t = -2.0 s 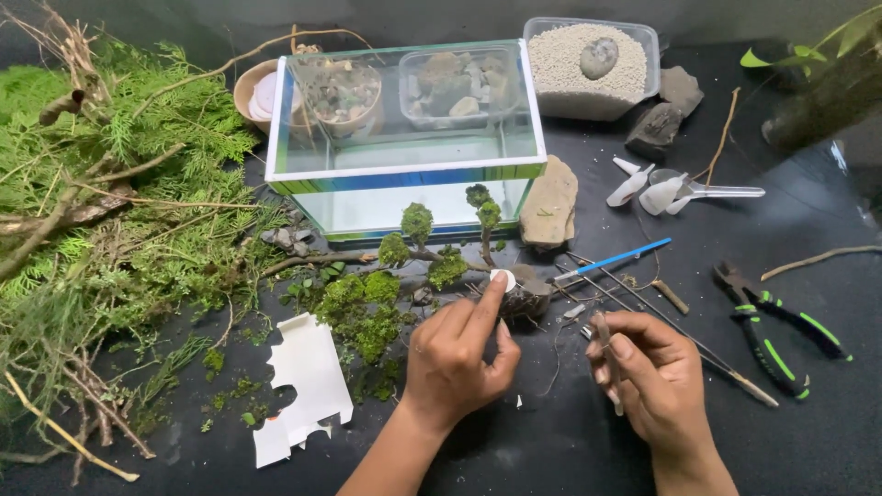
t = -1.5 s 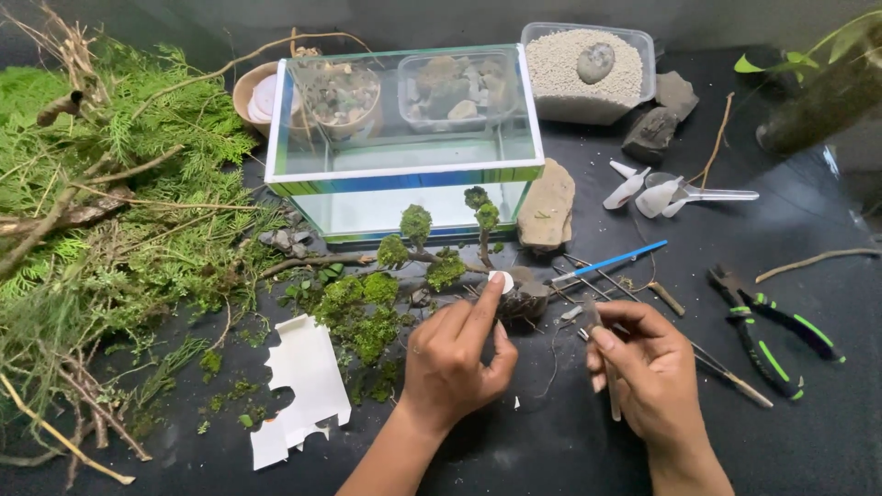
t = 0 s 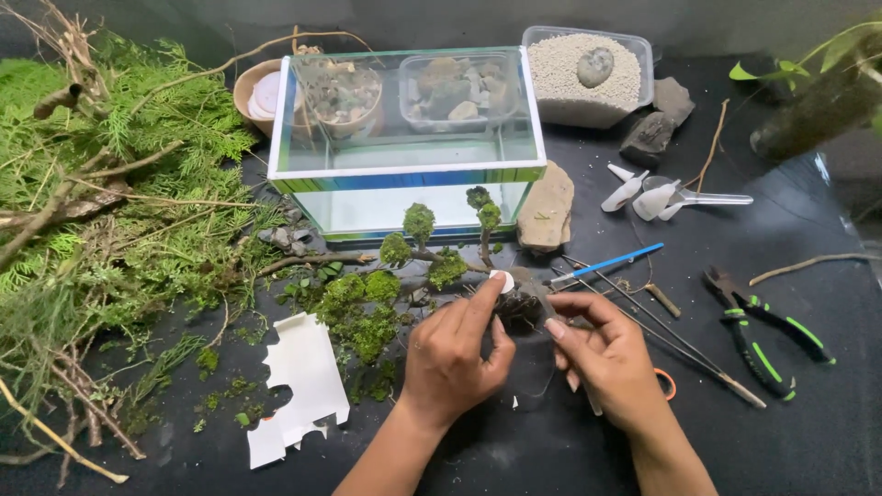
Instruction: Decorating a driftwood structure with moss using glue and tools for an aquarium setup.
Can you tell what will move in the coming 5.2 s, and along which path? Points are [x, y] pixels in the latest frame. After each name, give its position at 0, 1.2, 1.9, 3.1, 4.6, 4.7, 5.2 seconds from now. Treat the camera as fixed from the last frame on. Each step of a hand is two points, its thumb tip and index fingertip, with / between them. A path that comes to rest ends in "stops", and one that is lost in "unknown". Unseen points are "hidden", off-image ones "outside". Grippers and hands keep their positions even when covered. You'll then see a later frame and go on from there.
metal tweezers: [572, 355] [559, 354] [651, 317] hidden [525, 304] stops
left hand: [494, 321]/[500, 275] [492, 322]/[499, 277] [493, 320]/[500, 277] [494, 320]/[504, 277] [535, 433]/[519, 436] stops
right hand: [551, 327]/[546, 302] [543, 322]/[532, 301] [667, 303]/[652, 273] outside [537, 303]/[498, 282] stops

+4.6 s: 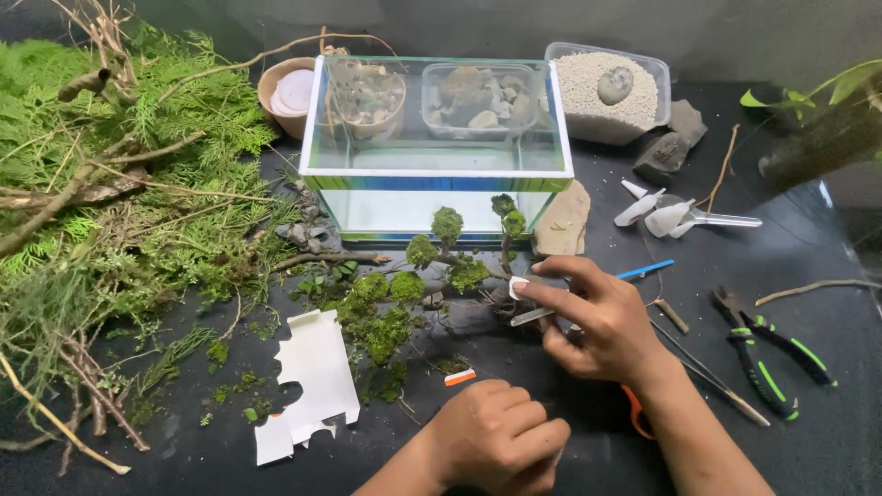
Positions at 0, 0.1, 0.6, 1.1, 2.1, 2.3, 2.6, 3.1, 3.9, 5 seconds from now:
metal tweezers: [544, 311] [544, 312] [546, 311] [551, 309] [787, 301] [739, 362] [621, 452] [647, 337] [557, 324] [558, 325]
left hand: [552, 440]/[536, 442] [553, 439]/[539, 441] [550, 438]/[537, 443] [552, 440]/[541, 440] [557, 429]/[553, 422] [583, 434]/[579, 380] [592, 457]/[596, 453] [459, 418]/[467, 423] [386, 405]/[387, 417] [385, 404]/[388, 414]
right hand: [555, 312]/[519, 289] [555, 312]/[519, 289] [555, 313]/[519, 288] [560, 313]/[528, 283] [880, 254]/[847, 260] [702, 351]/[686, 337] [613, 460]/[582, 422] [607, 327]/[595, 303] [571, 320]/[525, 284] [571, 320]/[524, 287]

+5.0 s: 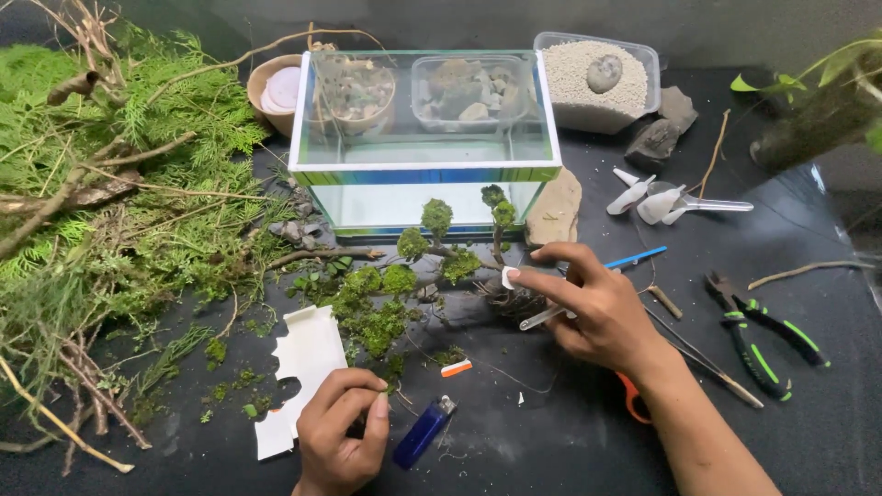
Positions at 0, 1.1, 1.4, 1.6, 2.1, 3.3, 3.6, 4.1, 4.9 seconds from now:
metal tweezers: [551, 313] [551, 313] [639, 271] [708, 223] hidden [647, 317] [635, 320] [641, 241] [610, 237]
left hand: [381, 395]/[384, 405] [383, 396]/[384, 406] [382, 393]/[385, 400] [383, 392]/[386, 400] [388, 391]/[390, 399] [404, 334]/[401, 310] [417, 325]/[414, 301] [398, 336]/[391, 301] [384, 319]/[370, 313]
right hand: [565, 308]/[516, 276] [562, 303]/[517, 277] [648, 284]/[610, 221] [714, 246]/[706, 180] [627, 244]/[617, 231] [645, 334]/[642, 310] [636, 340]/[630, 314] [631, 244]/[625, 222] [590, 240]/[588, 223]

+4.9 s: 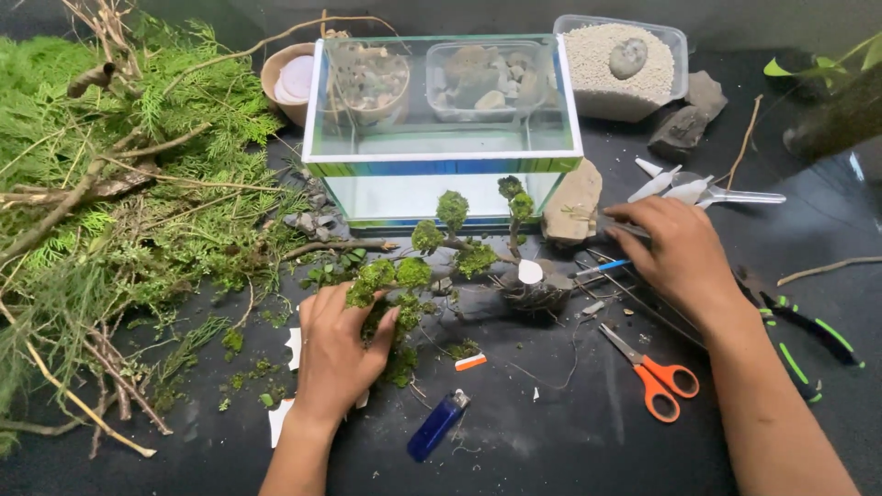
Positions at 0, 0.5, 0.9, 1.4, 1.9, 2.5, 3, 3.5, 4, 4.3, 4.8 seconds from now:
white cut-up cardboard sheet: [292, 361] [292, 361] [292, 361] [293, 372] [194, 402] [229, 376] [265, 353] stops
small moss tuft: hidden hidden hidden hidden hidden hidden [314, 304] [416, 356] [457, 354] stops
left hand: [398, 314]/[383, 306] [417, 331]/[396, 295] [348, 308]/[348, 277] [339, 346]/[319, 276] [318, 312]/[326, 293] [343, 316]/[336, 298] [320, 317]/[305, 297] [424, 380]/[412, 349] [458, 370]/[441, 352] [458, 366]/[461, 347] [453, 366]/[456, 346]
right hand: [611, 233]/[608, 215] [610, 237]/[609, 214] [638, 257]/[637, 227] [612, 375]/[616, 370] [591, 377]/[595, 373] [586, 380]/[589, 373] [588, 380]/[589, 372] [585, 383]/[587, 373] [588, 379]/[588, 373] [629, 319]/[631, 301] [671, 205]/[668, 164]

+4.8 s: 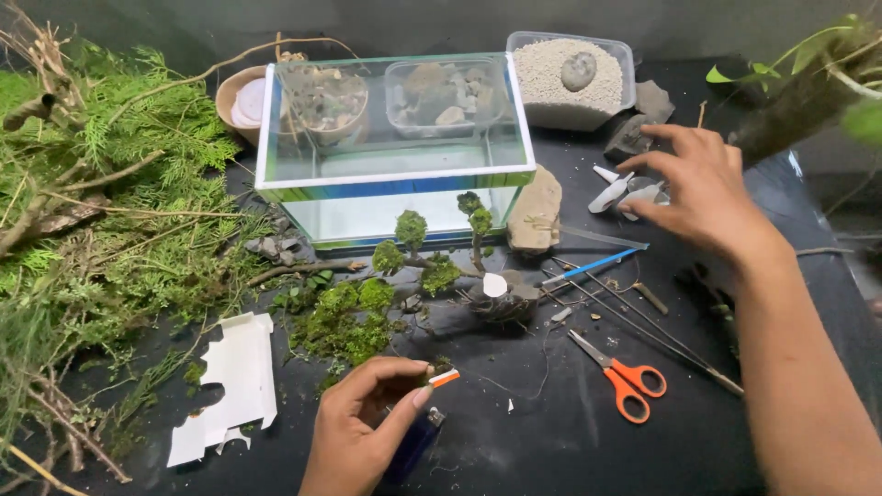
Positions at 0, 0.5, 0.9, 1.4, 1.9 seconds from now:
small moss tuft: [430, 372] [433, 373] [439, 372] [440, 369] [446, 363]
small white glue bottle: [609, 196] [633, 183] [597, 248] [561, 255] [553, 258]
left hand: [425, 388]/[427, 367] [428, 390]/[431, 366] [429, 386]/[435, 371] [431, 387]/[437, 371] [442, 376]/[452, 355]
right hand: [629, 212]/[623, 173] [631, 195]/[643, 177] [596, 264]/[570, 235] [555, 266]/[553, 239] [543, 273]/[543, 239]

